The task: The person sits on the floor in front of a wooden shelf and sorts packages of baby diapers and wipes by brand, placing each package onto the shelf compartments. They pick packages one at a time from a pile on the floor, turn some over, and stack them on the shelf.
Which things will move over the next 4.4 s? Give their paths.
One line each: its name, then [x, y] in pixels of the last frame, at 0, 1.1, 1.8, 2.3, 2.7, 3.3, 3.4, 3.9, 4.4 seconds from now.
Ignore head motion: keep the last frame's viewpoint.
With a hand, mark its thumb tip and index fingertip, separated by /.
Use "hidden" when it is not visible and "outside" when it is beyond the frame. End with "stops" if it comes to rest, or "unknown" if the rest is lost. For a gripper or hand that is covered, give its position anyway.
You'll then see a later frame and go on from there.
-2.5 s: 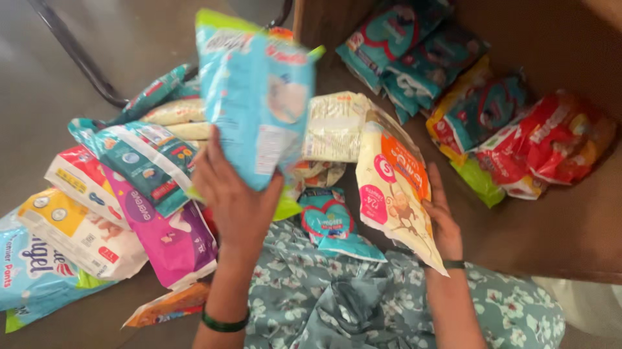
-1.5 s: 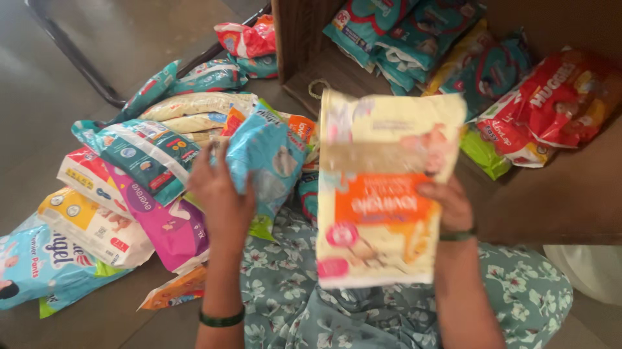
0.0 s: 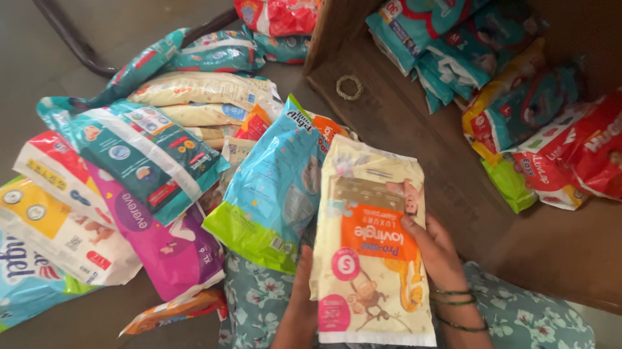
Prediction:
light blue Little Angel diaper pack: [272, 189] [272, 189] [272, 189] [284, 175] [297, 179] [255, 219] [252, 229] [333, 219] [294, 190]
cream Lovingle diaper pack: [374, 238] [547, 107] [536, 81] [529, 101] stops
teal Pampers pack with red heart: [355, 214] [355, 214] [355, 214] [355, 214] [355, 214] [341, 208] [349, 210] [448, 216] [369, 248]
left hand: [306, 252]/[345, 249] [510, 94]/[503, 57] [477, 130]/[492, 107] [268, 170]/[233, 142] [277, 181]/[253, 170] [239, 205]/[223, 185] [235, 213]/[219, 191] [308, 204]/[301, 182] [297, 209]/[310, 192]
right hand: [407, 220]/[397, 208] [542, 125]/[569, 104] [486, 93]/[514, 72] [356, 152]/[372, 133] [317, 186]/[312, 170] [348, 204]/[362, 196] [358, 201]/[365, 201] [405, 191]/[403, 175] [376, 213]/[385, 198]

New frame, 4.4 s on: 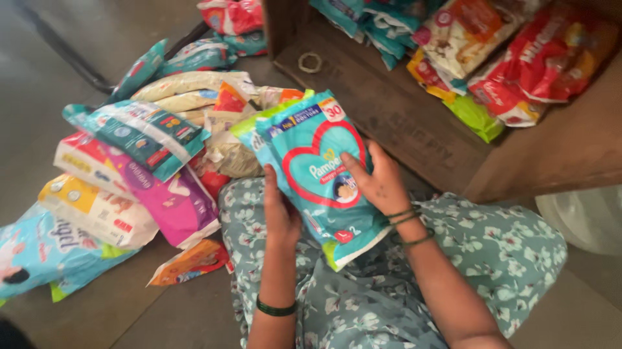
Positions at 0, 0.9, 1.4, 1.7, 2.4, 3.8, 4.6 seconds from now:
light blue Little Angel diaper pack: [259, 141] [323, 147] [378, 121] [411, 79] [409, 28] [401, 18] [401, 18]
teal Pampers pack with red heart: [326, 174] [365, 150] [418, 109] [451, 9] outside outside outside
cream Lovingle diaper pack: [231, 147] [231, 147] [231, 147] [231, 147] [231, 147] [218, 142] [222, 175]
small red and white Huggies pack: [230, 99] [230, 99] [230, 99] [230, 99] [230, 99] hidden [299, 102]
left hand: [278, 170]/[291, 157] [352, 128]/[344, 122] [392, 106]/[393, 105] [389, 37]/[391, 31] [323, 91]/[326, 78] [218, 165]/[206, 157] [222, 189]/[208, 183]
right hand: [344, 158]/[353, 147] [387, 151]/[377, 147] [440, 127]/[424, 124] [485, 16]/[471, 21] outside [268, 102]/[262, 92] [322, 115]/[324, 99]

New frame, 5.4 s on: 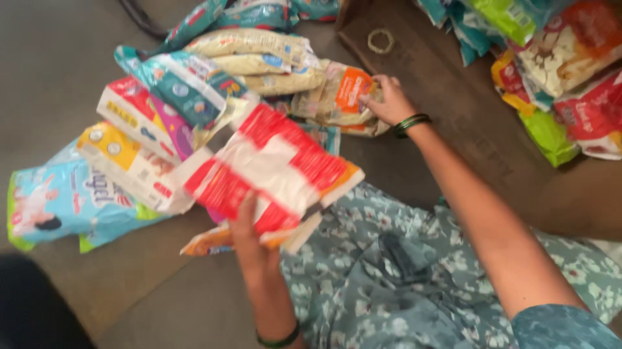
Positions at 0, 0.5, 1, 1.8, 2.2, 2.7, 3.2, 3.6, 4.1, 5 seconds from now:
cream Lovingle diaper pack: [299, 233] [292, 237] [349, 218] [334, 209] [327, 212] [356, 210] [348, 211] [334, 209] [340, 215] [391, 228]
small red and white Huggies pack: [267, 174] [254, 177] [322, 157] [306, 158] [297, 161] [341, 154] [334, 156] [311, 162] [322, 161] [398, 167]
cream Lovingle diaper pack: [345, 95] [352, 106] [397, 123] [412, 130] [376, 85] [385, 130] [368, 122] [370, 112] [381, 146] [508, 160]
left hand: [251, 196]/[242, 179] [232, 203]/[232, 183] [290, 176]/[297, 162] [274, 179]/[285, 162] [266, 180]/[275, 167] [306, 167]/[316, 159] [303, 170]/[310, 163] [283, 173]/[288, 164] [287, 175]/[294, 165] [344, 172]/[346, 165]
right hand: [355, 98]/[369, 74] [365, 145]/[378, 103] [425, 131]/[434, 124] [427, 97]/[420, 70] [416, 96]/[415, 73] [408, 143]/[407, 135] [375, 161]/[375, 146] [395, 140]/[399, 107] [373, 164]/[379, 129] [504, 163]/[498, 163]

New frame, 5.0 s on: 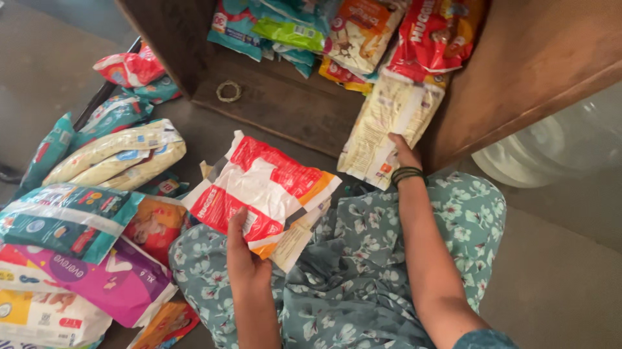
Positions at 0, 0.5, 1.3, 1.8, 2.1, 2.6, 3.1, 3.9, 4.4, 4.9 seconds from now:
cream Lovingle diaper pack: [294, 242] [296, 244] [315, 211] [318, 143] [310, 143] [322, 128] [321, 132] stops
small red and white Huggies pack: [260, 192] [265, 190] [318, 160] [341, 109] [342, 110] [360, 104] [352, 111] stops
bunch of cream diaper packs: [119, 157] [119, 157] [119, 157] [119, 157] [119, 157] [119, 157] [119, 157] [118, 157] [173, 137] [289, 191]
left hand: [240, 214]/[247, 206] [245, 210]/[251, 202] [287, 157]/[288, 152] [262, 184]/[261, 174] [269, 183]/[266, 171] [241, 202]/[240, 191] [128, 238]/[82, 242] [155, 221]/[123, 212] [192, 195]/[163, 192] [230, 202]/[245, 183]
right hand: [388, 132]/[387, 133] [353, 158]/[366, 122] [333, 156]/[327, 147] [342, 112]/[371, 110] [307, 135]/[316, 103] [324, 140]/[320, 119] [245, 160]/[233, 127] [177, 149]/[137, 147] [261, 140]/[247, 115] [347, 207]/[340, 173]

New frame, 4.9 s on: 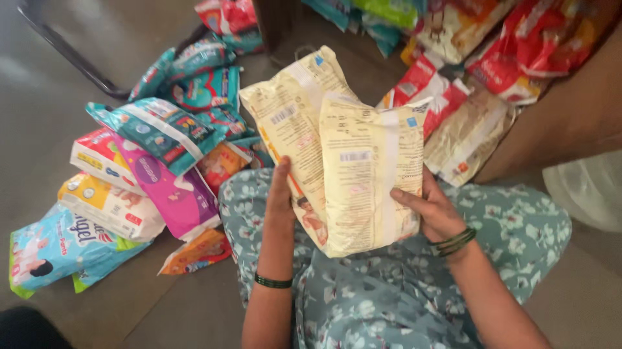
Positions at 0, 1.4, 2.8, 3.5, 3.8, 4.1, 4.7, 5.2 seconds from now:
bunch of cream diaper packs: [345, 160] [360, 174] [375, 114] [344, 171] [363, 155] [348, 100] [372, 68] [372, 69]
left hand: [284, 160]/[300, 147] [316, 170]/[322, 164] [339, 149]/[340, 137] [304, 174]/[302, 156] [315, 155]/[309, 139] [287, 161]/[273, 143] [260, 179]/[251, 161] [203, 156]/[159, 150]
right hand: [396, 192]/[397, 158] [394, 178]/[386, 168] [396, 188]/[402, 153] [375, 208]/[369, 183] [384, 191]/[374, 180] [362, 132]/[358, 128] [375, 81]/[402, 80] [231, 143]/[241, 125]

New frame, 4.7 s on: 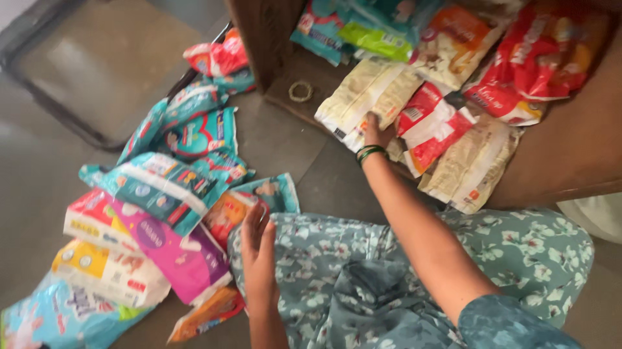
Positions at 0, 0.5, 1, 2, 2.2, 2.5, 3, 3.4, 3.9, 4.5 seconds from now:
teal Pampers twin pack with white seam: [160, 189] [166, 184] [175, 198] [233, 239] [231, 230] [207, 182] [314, 174] [375, 188] [505, 147] [496, 140]
purple Evereve pad pack: [180, 252] [180, 252] [179, 250] [200, 243] stops
left hand: [270, 225]/[258, 205] [209, 208]/[163, 207] [187, 218]/[140, 228] outside/[235, 298] outside/[186, 312] [236, 280]/[184, 250] [337, 258]/[307, 205] [402, 247]/[387, 195] [453, 165]/[442, 139] [452, 177]/[435, 151]
right hand: [372, 108]/[398, 104] [233, 185]/[241, 163] [212, 194]/[211, 182] [246, 190]/[232, 167] [271, 164]/[256, 145] [311, 186]/[309, 150] [331, 248]/[338, 189] [391, 219]/[379, 202] [485, 165]/[529, 142] [461, 132]/[473, 113]

